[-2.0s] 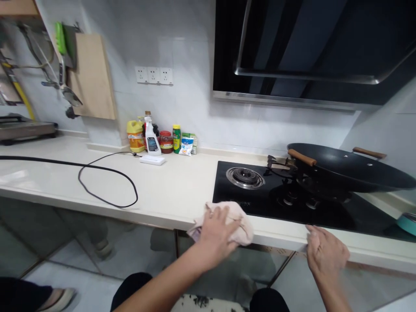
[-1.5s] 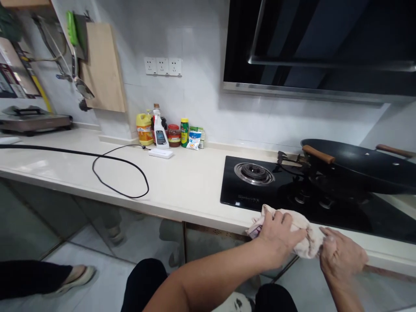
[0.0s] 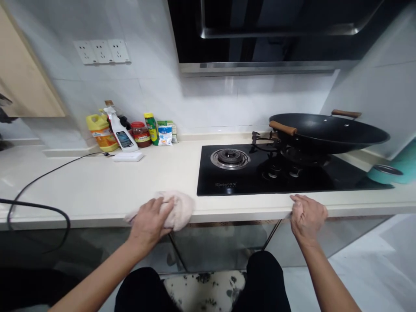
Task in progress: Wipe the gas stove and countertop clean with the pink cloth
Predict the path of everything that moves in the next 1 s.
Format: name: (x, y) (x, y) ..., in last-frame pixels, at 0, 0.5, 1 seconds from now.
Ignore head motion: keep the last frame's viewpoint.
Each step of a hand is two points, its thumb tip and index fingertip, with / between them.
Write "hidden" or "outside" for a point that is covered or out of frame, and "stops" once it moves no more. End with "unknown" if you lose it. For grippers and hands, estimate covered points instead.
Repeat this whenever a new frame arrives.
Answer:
pink cloth: (170, 211) (271, 206) (240, 209)
left hand: (166, 223)/(173, 201) (273, 209)/(280, 195) (239, 226)/(245, 199)

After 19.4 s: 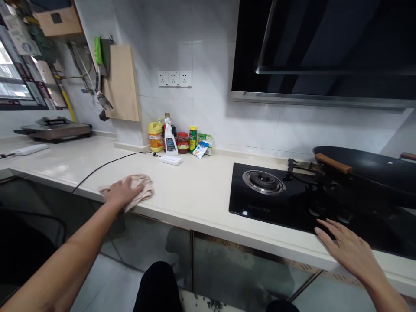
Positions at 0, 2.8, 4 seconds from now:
pink cloth: (133, 190) (250, 164) (269, 218)
left hand: (146, 185)/(134, 179) (258, 166)/(258, 163) (284, 234)/(283, 217)

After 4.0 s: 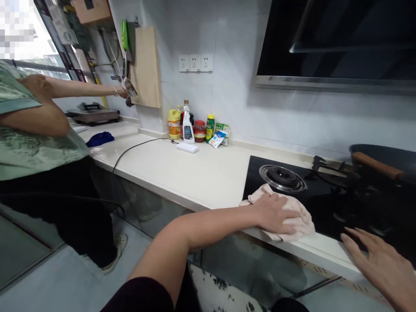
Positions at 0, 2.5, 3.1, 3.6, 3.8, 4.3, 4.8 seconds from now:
pink cloth: (283, 214) (250, 163) (299, 193) (306, 174) (298, 169) (277, 159) (257, 168)
left hand: (298, 232)/(300, 215) (242, 164)/(244, 163) (248, 170)/(248, 171) (251, 178)/(253, 177) (249, 177)/(251, 177) (247, 175)/(248, 175) (242, 170)/(244, 172)

